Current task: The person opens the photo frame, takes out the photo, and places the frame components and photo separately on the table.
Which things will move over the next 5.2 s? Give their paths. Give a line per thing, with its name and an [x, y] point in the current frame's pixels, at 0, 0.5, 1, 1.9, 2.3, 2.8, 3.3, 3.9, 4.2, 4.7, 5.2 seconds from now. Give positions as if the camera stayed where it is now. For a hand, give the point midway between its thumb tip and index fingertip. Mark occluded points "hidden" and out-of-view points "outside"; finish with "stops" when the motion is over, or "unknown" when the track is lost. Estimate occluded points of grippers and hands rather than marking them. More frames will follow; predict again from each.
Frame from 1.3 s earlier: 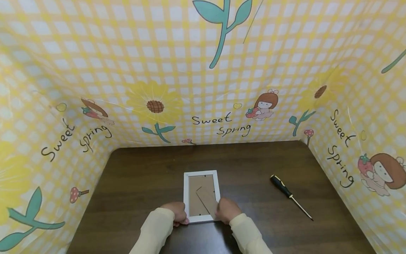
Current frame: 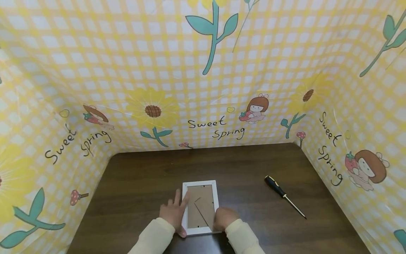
black and yellow screwdriver: [284, 195] [284, 195] [284, 195] [284, 195] [284, 195] [281, 193] [278, 192] [277, 190] [274, 187] [271, 184] [269, 185]
right hand: [213, 223] [212, 223] [212, 223] [211, 223] [215, 211] [246, 176] [259, 180] [260, 179] [261, 177] [257, 169] [256, 167]

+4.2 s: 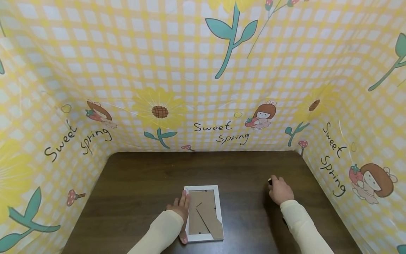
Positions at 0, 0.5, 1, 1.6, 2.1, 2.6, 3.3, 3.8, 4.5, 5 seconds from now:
black and yellow screwdriver: [278, 195] [276, 193] [274, 193] [264, 192] [261, 195] [255, 197] [240, 199] [230, 201] [211, 204] [204, 206]
right hand: [264, 184] [260, 176] [259, 174] [254, 172] [245, 174] [237, 179] [227, 183] [219, 184] [203, 187] [198, 186]

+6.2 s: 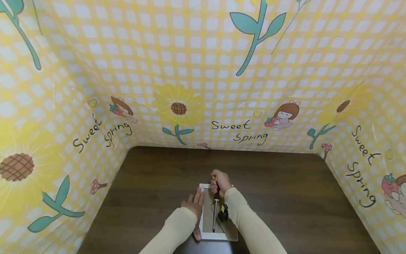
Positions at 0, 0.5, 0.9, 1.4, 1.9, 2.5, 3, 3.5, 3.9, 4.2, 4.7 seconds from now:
black and yellow screwdriver: [216, 199] [216, 201] [219, 204] [216, 207] [220, 202] [220, 210] [219, 214] [224, 202] [216, 200] [219, 200] [217, 205]
right hand: [206, 176] [205, 177] [207, 179] [203, 184] [208, 177] [206, 190] [206, 196] [215, 174] [204, 174] [208, 173] [204, 181]

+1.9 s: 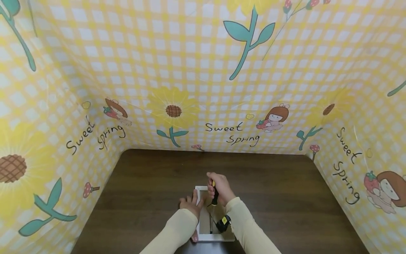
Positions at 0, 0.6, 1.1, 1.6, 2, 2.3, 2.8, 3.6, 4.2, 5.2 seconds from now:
black and yellow screwdriver: [214, 202] [215, 210] [214, 213] [218, 202] [211, 201] [213, 200] [212, 205] [212, 216] [213, 202] [210, 212]
right hand: [202, 178] [201, 191] [201, 196] [209, 175] [198, 175] [202, 174] [198, 182] [196, 202] [201, 178] [195, 198]

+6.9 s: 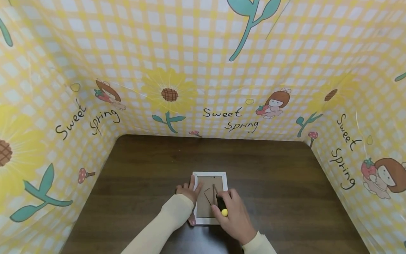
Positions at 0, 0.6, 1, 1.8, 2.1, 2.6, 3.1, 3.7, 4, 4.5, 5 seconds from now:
black and yellow screwdriver: [219, 199] [220, 198] [220, 200] [219, 201] [219, 201] [219, 201] [219, 200] [218, 200] [217, 198] [221, 190] [223, 177]
right hand: [207, 200] [211, 207] [211, 209] [210, 210] [210, 209] [210, 210] [209, 209] [209, 210] [208, 206] [211, 191] [212, 172]

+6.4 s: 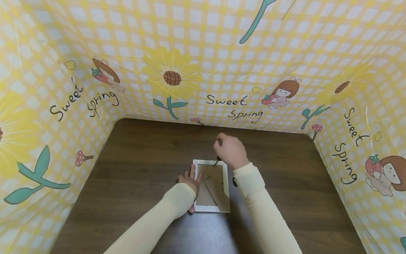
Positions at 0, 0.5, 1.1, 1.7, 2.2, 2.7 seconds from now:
black and yellow screwdriver: [220, 152] [219, 155] [235, 163] [226, 166] [212, 168] [199, 177]
right hand: [210, 141] [206, 146] [225, 154] [214, 158] [197, 166] [185, 176]

